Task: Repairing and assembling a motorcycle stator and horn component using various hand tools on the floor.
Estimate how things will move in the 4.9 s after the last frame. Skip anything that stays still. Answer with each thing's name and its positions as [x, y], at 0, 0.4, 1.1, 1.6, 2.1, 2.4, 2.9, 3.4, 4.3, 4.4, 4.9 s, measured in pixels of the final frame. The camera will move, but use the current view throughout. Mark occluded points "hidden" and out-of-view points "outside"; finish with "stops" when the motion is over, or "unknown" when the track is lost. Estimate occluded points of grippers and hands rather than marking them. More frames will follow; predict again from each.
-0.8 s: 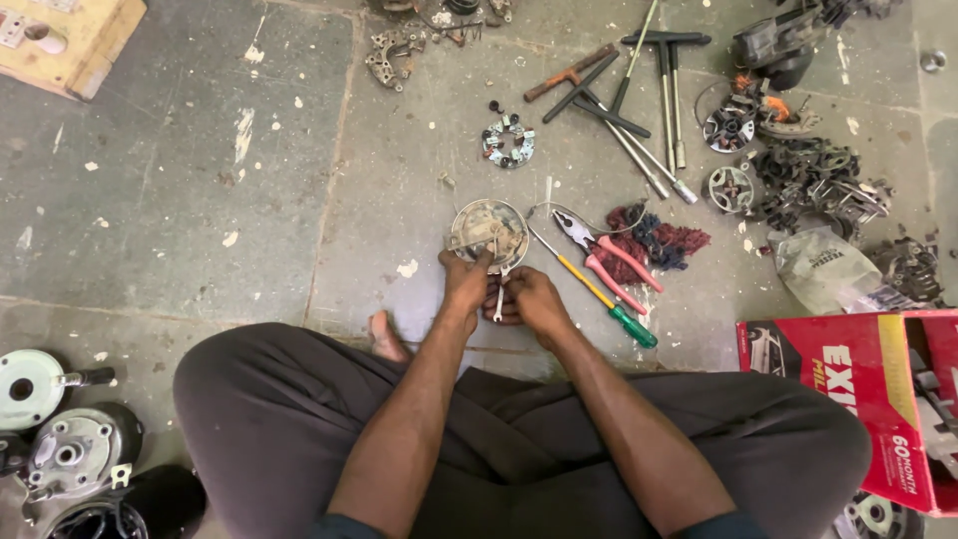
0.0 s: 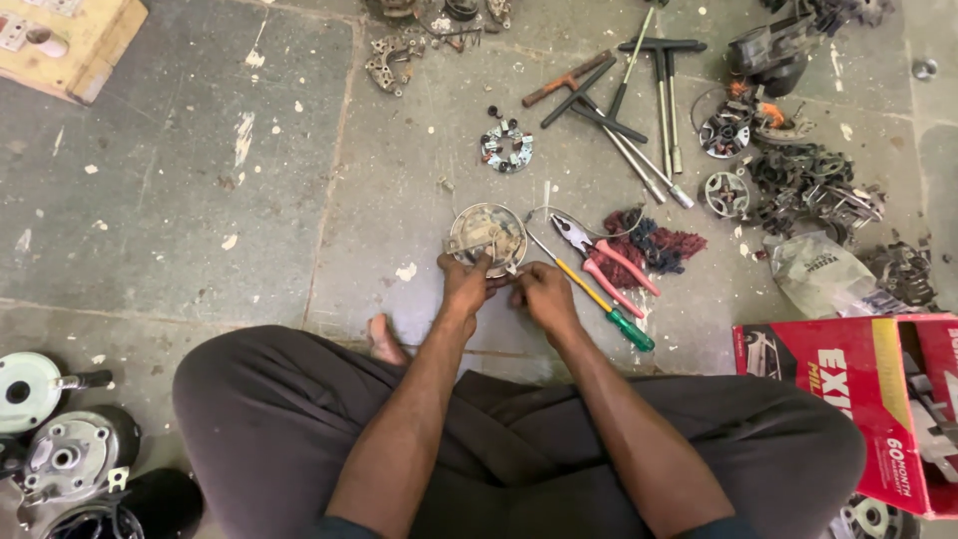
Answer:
small silver open-end wrench: [519, 275] [496, 302] [509, 299] [497, 299] [521, 277] [501, 301] [520, 271] [528, 266] [501, 299] [500, 298] [518, 271]

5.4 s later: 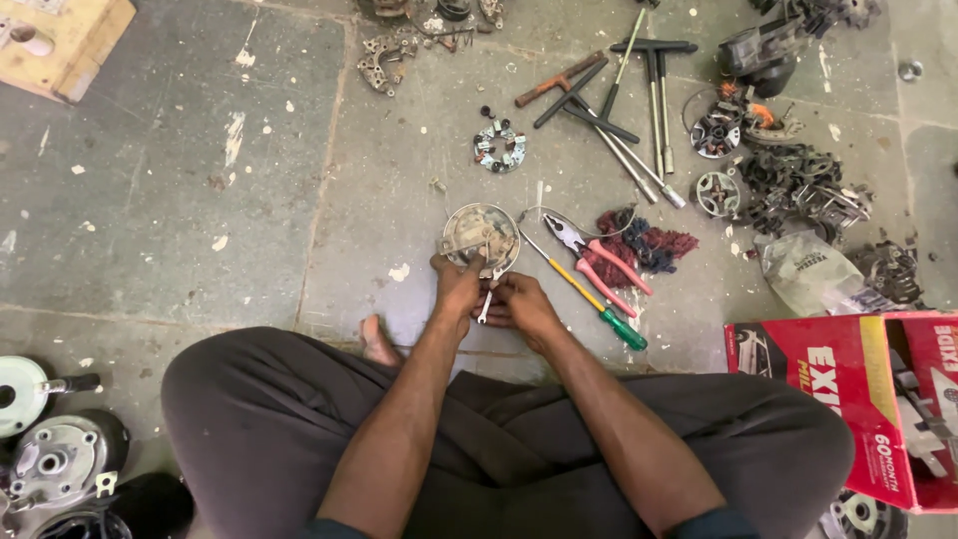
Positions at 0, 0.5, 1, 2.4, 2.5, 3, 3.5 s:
small silver open-end wrench: [488, 299] [504, 278] [491, 300] stops

